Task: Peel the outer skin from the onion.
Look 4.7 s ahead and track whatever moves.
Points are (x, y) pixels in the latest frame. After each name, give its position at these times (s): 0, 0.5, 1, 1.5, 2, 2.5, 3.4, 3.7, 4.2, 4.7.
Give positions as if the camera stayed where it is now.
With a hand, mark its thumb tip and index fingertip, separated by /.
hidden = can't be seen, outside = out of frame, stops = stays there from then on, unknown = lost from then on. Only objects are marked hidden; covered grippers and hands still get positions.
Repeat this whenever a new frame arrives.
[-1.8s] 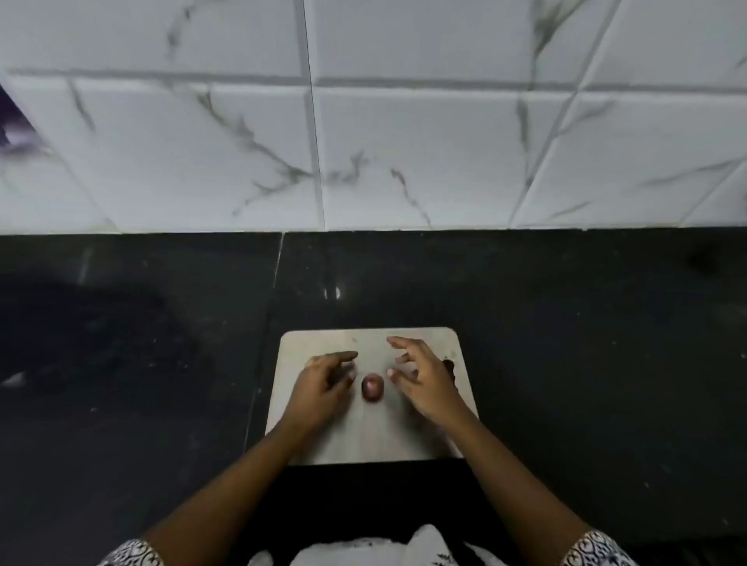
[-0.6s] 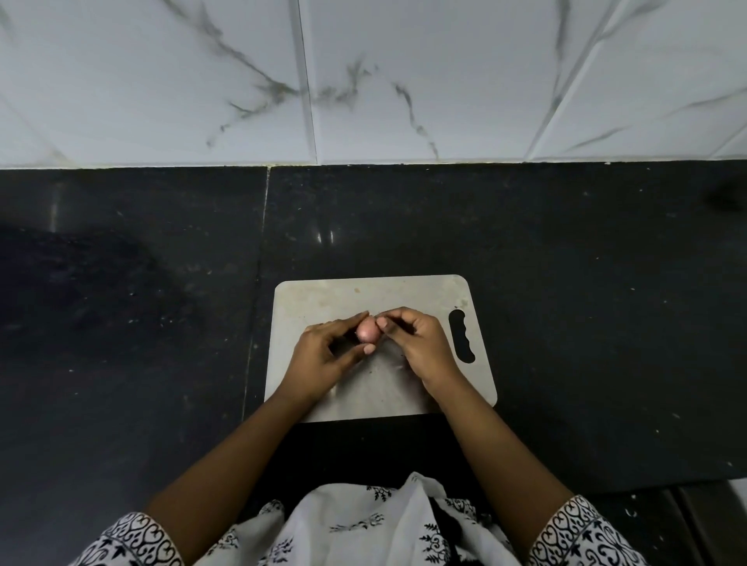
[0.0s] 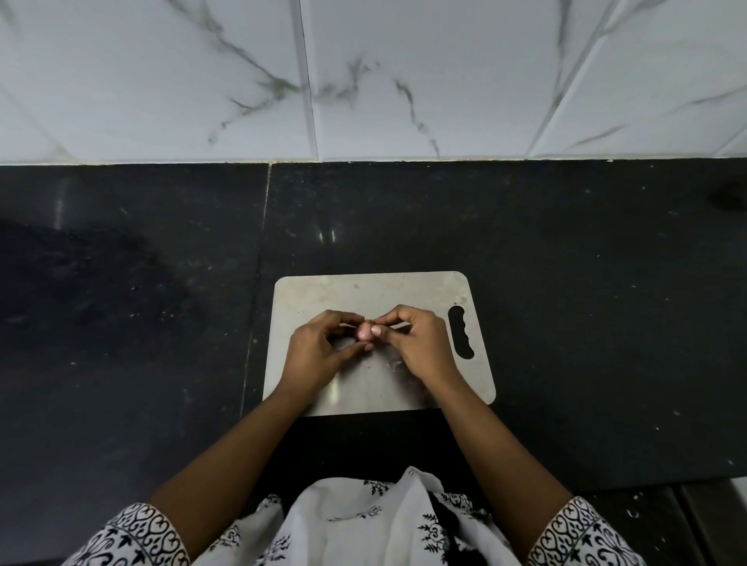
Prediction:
small red onion: (366, 331) (367, 331) (364, 331) (360, 324) (367, 291) (354, 280) (366, 296) (363, 296) (368, 307) (364, 311)
left hand: (371, 348)/(363, 318) (371, 346)/(368, 320) (365, 347)/(363, 319) (358, 342)/(362, 311) (368, 308)/(368, 270) (345, 285)/(356, 269) (365, 304)/(367, 286) (368, 307)/(368, 289) (364, 314)/(364, 293) (353, 307)/(365, 286)
right hand: (371, 328)/(373, 323) (373, 330)/(379, 329) (369, 328)/(371, 321) (369, 330)/(368, 309) (373, 299)/(380, 290) (392, 299)/(392, 287) (365, 310)/(364, 284) (368, 308)/(372, 297) (399, 277)/(406, 278) (386, 306)/(372, 278)

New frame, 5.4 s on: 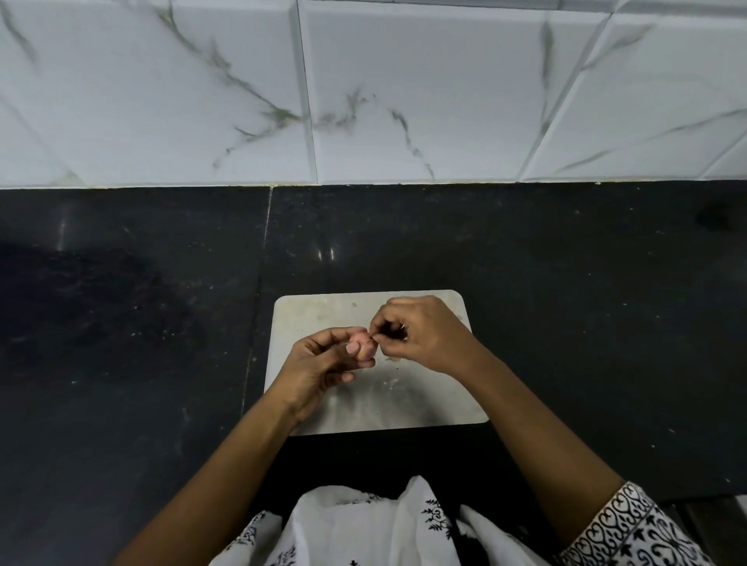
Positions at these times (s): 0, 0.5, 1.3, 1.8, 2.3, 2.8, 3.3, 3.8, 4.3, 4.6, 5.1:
small red onion: (363, 345) (347, 343) (354, 341) (354, 341) (353, 343) (360, 350) (358, 346) (355, 342) (358, 337) (356, 336) (351, 328)
left hand: (357, 343)/(366, 332) (341, 339)/(348, 327) (349, 338)/(357, 326) (352, 339)/(360, 325) (352, 339)/(362, 331) (357, 347)/(366, 337) (352, 351)/(362, 328) (349, 337)/(365, 327) (353, 345)/(371, 336) (350, 331)/(369, 327) (341, 330)/(366, 332)
right hand: (374, 339)/(370, 332) (388, 330)/(386, 328) (377, 338)/(367, 314) (365, 338)/(360, 324) (363, 344)/(357, 325) (372, 347)/(370, 339) (394, 330)/(387, 326) (372, 344)/(360, 310) (363, 342)/(365, 325) (363, 339)/(366, 331) (391, 344)/(384, 337)

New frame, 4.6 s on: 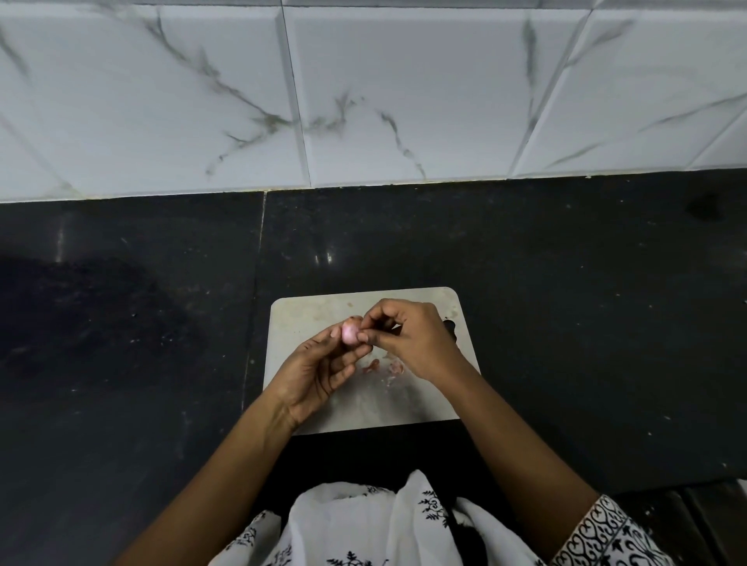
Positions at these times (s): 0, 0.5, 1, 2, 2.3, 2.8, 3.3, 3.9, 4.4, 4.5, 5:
left hand: (345, 329)/(363, 325) (336, 329)/(361, 330) (344, 332)/(368, 330) (337, 322)/(358, 326) (337, 326)/(356, 328) (343, 328)/(359, 329) (334, 332)/(347, 330) (350, 333)/(362, 321) (348, 329)/(362, 322) (348, 328)/(362, 322) (350, 337)/(363, 334)
right hand: (358, 337)/(360, 329) (387, 341)/(379, 334) (355, 343)/(350, 307) (379, 353)/(379, 348) (391, 346)/(376, 331) (360, 341)/(364, 336) (400, 332)/(382, 322) (357, 345)/(353, 322) (358, 342)/(355, 318) (357, 341)/(356, 321) (360, 340)/(359, 332)

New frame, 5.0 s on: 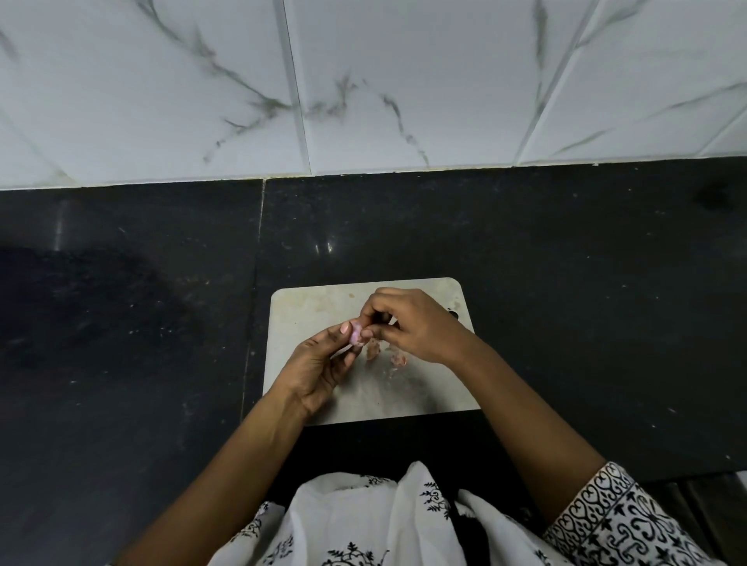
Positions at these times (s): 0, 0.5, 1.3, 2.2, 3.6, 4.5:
small red onion: (356, 333) (351, 327) (360, 333) (346, 320) (355, 322) (350, 313)
left hand: (352, 329)/(365, 326) (340, 326)/(356, 324) (350, 325)/(368, 331) (337, 315)/(355, 320) (347, 319)/(362, 322) (355, 316)/(356, 305)
right hand: (362, 332)/(361, 324) (387, 335)/(385, 326) (365, 339)/(358, 317) (392, 329)/(383, 322) (363, 330)/(368, 309) (364, 312)/(366, 307)

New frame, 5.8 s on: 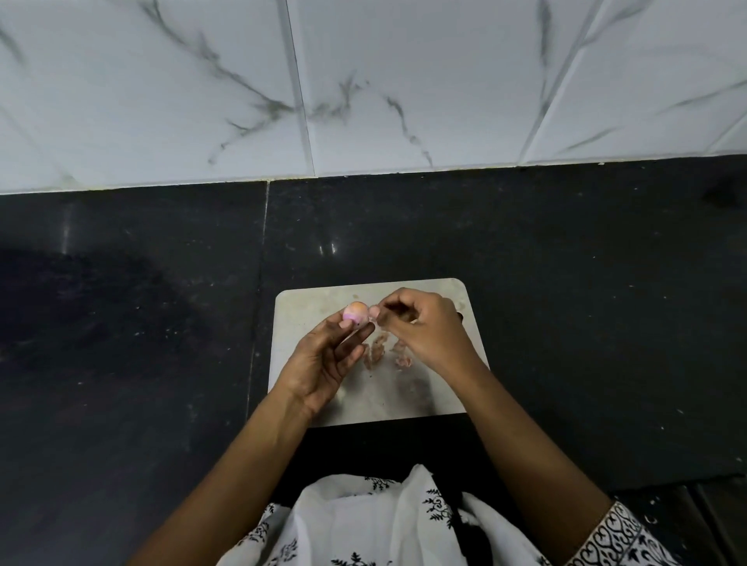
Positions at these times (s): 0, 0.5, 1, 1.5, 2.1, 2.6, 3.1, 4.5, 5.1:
right hand: (373, 309)/(375, 313) (365, 314)/(370, 319) (385, 311)/(391, 307) (366, 314)/(369, 302) (355, 305)/(366, 308) (366, 303)/(368, 309) (370, 300)/(364, 304) (368, 316)/(370, 303) (349, 307)/(356, 298)

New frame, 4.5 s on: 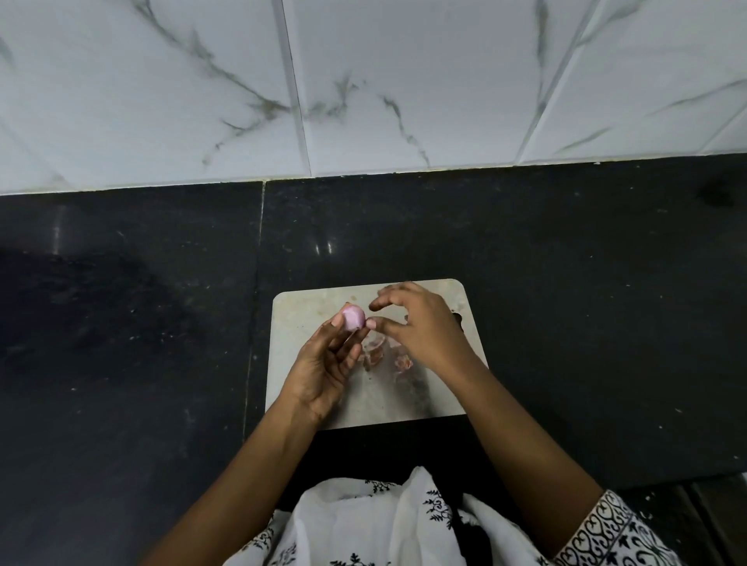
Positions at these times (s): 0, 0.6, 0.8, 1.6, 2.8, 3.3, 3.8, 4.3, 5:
left hand: (342, 320)/(358, 314) (351, 316)/(354, 307) (350, 319)/(352, 310) (342, 324)/(360, 319) (350, 319)/(367, 317) (355, 312)/(367, 308) (355, 318)/(368, 308) (339, 325)/(357, 315) (358, 315)/(364, 308)
right hand: (367, 319)/(369, 305) (348, 309)/(355, 300) (349, 319)/(362, 317) (390, 304)/(387, 303) (356, 310)/(368, 312) (367, 312)/(366, 304) (363, 308)/(377, 305) (400, 315)/(392, 314) (370, 310)/(365, 300)

